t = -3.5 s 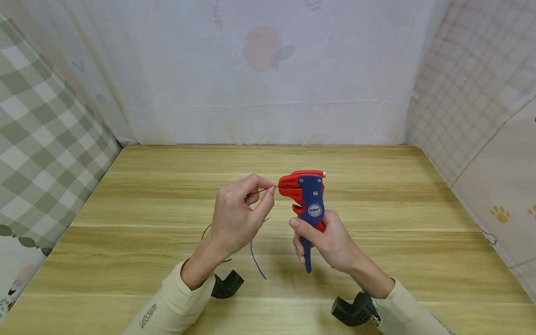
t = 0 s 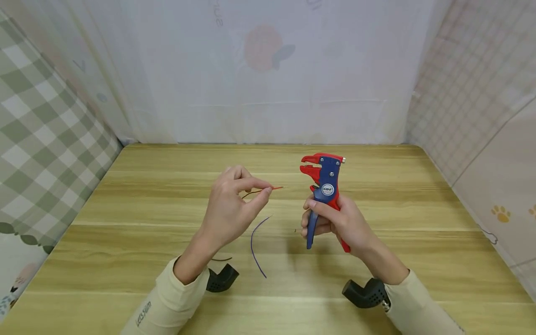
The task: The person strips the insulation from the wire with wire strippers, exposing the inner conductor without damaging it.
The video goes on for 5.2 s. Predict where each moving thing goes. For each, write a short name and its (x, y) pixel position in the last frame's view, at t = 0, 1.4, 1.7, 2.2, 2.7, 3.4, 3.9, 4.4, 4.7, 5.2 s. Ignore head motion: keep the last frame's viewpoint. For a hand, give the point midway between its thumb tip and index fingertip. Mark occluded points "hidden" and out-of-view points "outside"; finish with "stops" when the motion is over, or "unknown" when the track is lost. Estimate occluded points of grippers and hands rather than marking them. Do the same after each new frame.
red and blue wire stripper: (327, 190) (313, 204) (312, 205) (312, 205) (311, 206) (311, 206) (311, 205) (311, 205) (311, 204) (312, 197)
short red wire: (254, 193) (275, 230) (275, 229) (265, 229) (242, 234) stops
long dark brown wire: (222, 260) (222, 260) (222, 260) hidden hidden hidden (205, 232) (205, 233) (207, 229) (218, 204)
left hand: (275, 190) (283, 230) (283, 233) (270, 227) (248, 234) (248, 232) (222, 217) (230, 217) (228, 207) (240, 183)
right hand: (312, 206) (311, 217) (310, 217) (310, 217) (309, 218) (309, 218) (309, 216) (309, 215) (310, 214) (305, 210)

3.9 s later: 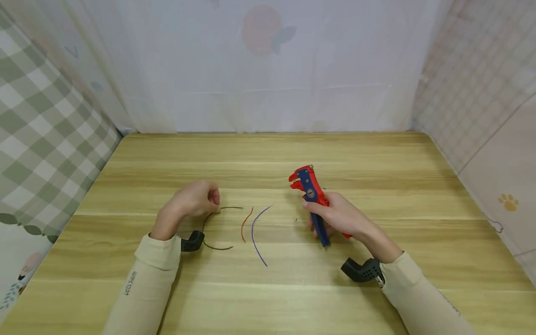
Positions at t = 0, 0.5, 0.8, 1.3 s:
long dark brown wire: (204, 224) (203, 224) (205, 221) (214, 196)
left hand: (222, 208) (230, 208) (228, 198) (238, 174)

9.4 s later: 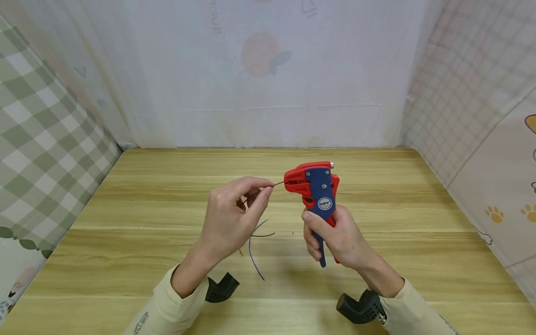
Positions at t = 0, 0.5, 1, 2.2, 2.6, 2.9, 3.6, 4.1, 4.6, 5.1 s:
red and blue wire stripper: (322, 201) (324, 200) (325, 200) (319, 194) (317, 201) (319, 201) (320, 209) (319, 223) (319, 230) (316, 232)
long dark brown wire: (245, 204) (245, 204) (245, 205) (225, 216) (205, 227) (210, 238) (205, 242) stops
left hand: (276, 190) (276, 190) (276, 190) (254, 191) (236, 209) (231, 219) (223, 223) stops
right hand: (311, 223) (313, 222) (310, 219) (312, 199) (316, 203) (317, 202) (324, 216) (331, 233) (329, 241) (325, 242)

